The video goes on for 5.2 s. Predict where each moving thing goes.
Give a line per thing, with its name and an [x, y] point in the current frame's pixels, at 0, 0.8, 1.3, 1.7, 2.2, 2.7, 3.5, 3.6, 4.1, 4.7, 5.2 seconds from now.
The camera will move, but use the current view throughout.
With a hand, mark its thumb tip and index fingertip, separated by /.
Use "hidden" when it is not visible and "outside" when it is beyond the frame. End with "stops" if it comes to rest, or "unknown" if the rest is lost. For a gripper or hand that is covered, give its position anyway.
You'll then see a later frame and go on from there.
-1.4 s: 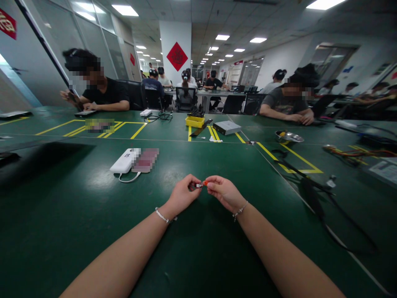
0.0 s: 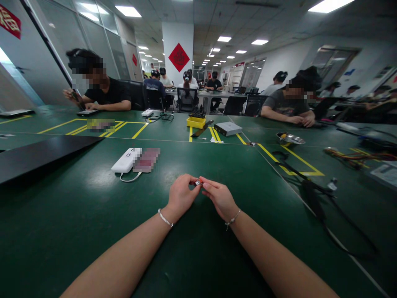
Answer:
small dark connector with silver metal tip: [197, 183] [266, 176] [270, 181] [274, 185] [274, 182] [274, 180] [204, 186] [202, 185] [198, 181] [200, 179] [202, 181]
small orange plastic cap: [200, 180] hidden hidden [277, 184] [277, 180] [277, 178] [276, 184] [276, 184] [250, 182] [212, 179] [211, 180]
left hand: [199, 185]/[196, 184] [198, 192]/[195, 183] [198, 192]/[196, 183] [201, 195]/[200, 182] [199, 194]/[201, 186] [199, 191]/[202, 185] [203, 189]/[206, 184] [203, 188]/[205, 185] [198, 182]/[200, 178] [199, 181]/[201, 177] [202, 185]/[201, 180]
right hand: [204, 184]/[200, 179] [267, 176]/[264, 175] [278, 178]/[278, 176] [204, 191]/[201, 180] [270, 182]/[266, 172] [274, 184]/[273, 179] [205, 191]/[202, 185] [210, 188]/[206, 180] [272, 183]/[273, 184] [213, 184]/[207, 179] [211, 184]/[208, 180]

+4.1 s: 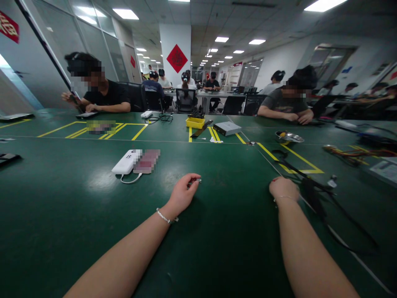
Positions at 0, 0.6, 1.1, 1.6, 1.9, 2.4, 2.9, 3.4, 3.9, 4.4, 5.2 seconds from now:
small orange plastic cap: [250, 181] [212, 179] [212, 180] [211, 182] [211, 181] [211, 180] [207, 182] stops
left hand: [199, 182]/[201, 177] [199, 181]/[202, 177] [202, 185]/[202, 180] [201, 184]/[203, 180] [199, 184]/[203, 180] [200, 182]/[204, 184] [200, 180]/[200, 191] [202, 181]/[201, 190] [204, 186]/[203, 192] stops
right hand: [272, 182]/[273, 183] [213, 183]/[208, 179] [211, 184]/[208, 179] [210, 186]/[208, 181] [210, 182]/[209, 180] [210, 182]/[210, 178] [207, 186]/[205, 181] [208, 184]/[204, 179] [209, 184]/[204, 177] [206, 187]/[202, 177] [206, 185]/[202, 178]

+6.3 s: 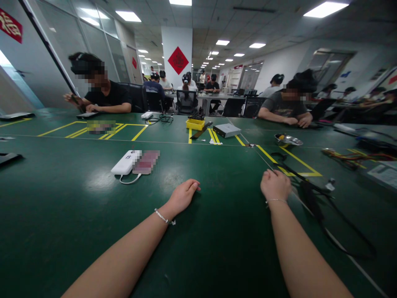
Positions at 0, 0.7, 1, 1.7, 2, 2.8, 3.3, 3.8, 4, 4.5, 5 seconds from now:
small orange plastic cap: hidden [268, 183] [268, 183] [268, 183] [268, 183] [248, 177] [237, 174] [209, 185] stops
left hand: [197, 184]/[201, 186] [203, 196]/[203, 184] [202, 198]/[204, 187] [202, 200]/[203, 186] [204, 200]/[204, 183] [199, 187]/[201, 183] [200, 189]/[202, 182] [203, 190]/[206, 183] stops
right hand: [264, 173]/[261, 170] [240, 177]/[241, 171] [264, 180]/[268, 180] [244, 175]/[241, 176] [203, 188]/[202, 188] [266, 182]/[268, 179] [236, 177]/[236, 175] [208, 189]/[207, 185] [207, 189]/[207, 186] [208, 188]/[207, 184] [209, 184]/[207, 181]

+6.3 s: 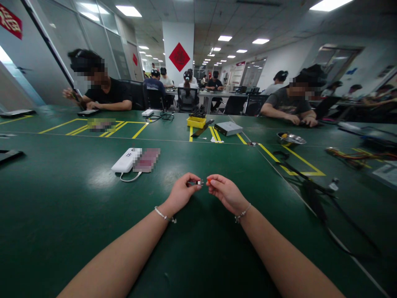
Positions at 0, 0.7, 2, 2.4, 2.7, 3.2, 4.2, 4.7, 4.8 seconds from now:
small dark connector with silver metal tip: [199, 182] [204, 184] [203, 184] [203, 184] [203, 185] [203, 186] [254, 186] [276, 186] [276, 186]
small orange plastic cap: [209, 182] [207, 180] [205, 180] [205, 181] [204, 182] [205, 182] [254, 183] [278, 184] [278, 184]
left hand: [200, 187]/[200, 182] [202, 184]/[203, 190] [203, 184]/[201, 192] [203, 187]/[203, 192] [203, 190]/[204, 192] [204, 190]/[205, 192] [199, 190]/[201, 183] [201, 194]/[202, 182] [201, 197]/[202, 184]
right hand: [211, 182]/[210, 179] [209, 182]/[208, 179] [206, 186]/[203, 178] [205, 187]/[203, 179] [205, 188]/[202, 180] [205, 185]/[203, 180] [265, 174]/[265, 168] [200, 199]/[197, 185] [225, 180]/[222, 175]

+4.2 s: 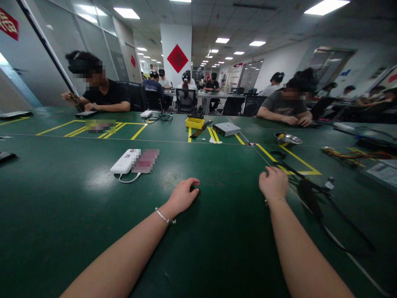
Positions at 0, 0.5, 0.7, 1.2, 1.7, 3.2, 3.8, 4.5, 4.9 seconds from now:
small dark connector with silver metal tip: [252, 185] [274, 185] [274, 185] hidden hidden [197, 181] [200, 184] stops
small orange plastic cap: [252, 182] [275, 183] [275, 183] hidden hidden hidden [210, 182] stops
right hand: [263, 173]/[263, 168] [200, 199]/[196, 185] [223, 179]/[221, 175] [272, 182]/[274, 182] [274, 184]/[274, 184] [268, 184]/[266, 184] [210, 188]/[209, 181] [213, 180]/[209, 180] [212, 180]/[208, 180]

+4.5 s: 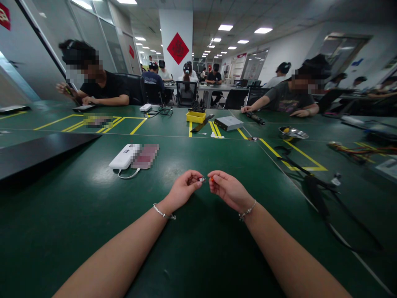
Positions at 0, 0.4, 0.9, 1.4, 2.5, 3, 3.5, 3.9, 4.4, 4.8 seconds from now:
small dark connector with silver metal tip: [202, 180] [201, 178] [199, 176] [202, 179] [200, 177] [202, 182] [230, 181] [251, 180] [277, 178] [277, 178]
small orange plastic cap: [211, 176] [209, 178] [208, 181] [210, 177] [203, 174] [204, 178] [233, 177] [255, 177] [279, 177] [279, 177]
right hand: [214, 177]/[210, 176] [213, 177]/[209, 177] [210, 184]/[210, 179] [211, 179]/[211, 177] [204, 184]/[202, 170] [206, 179]/[203, 174] [277, 176]/[274, 173] [280, 178]/[278, 177] [205, 188]/[202, 172] [217, 177]/[214, 171]

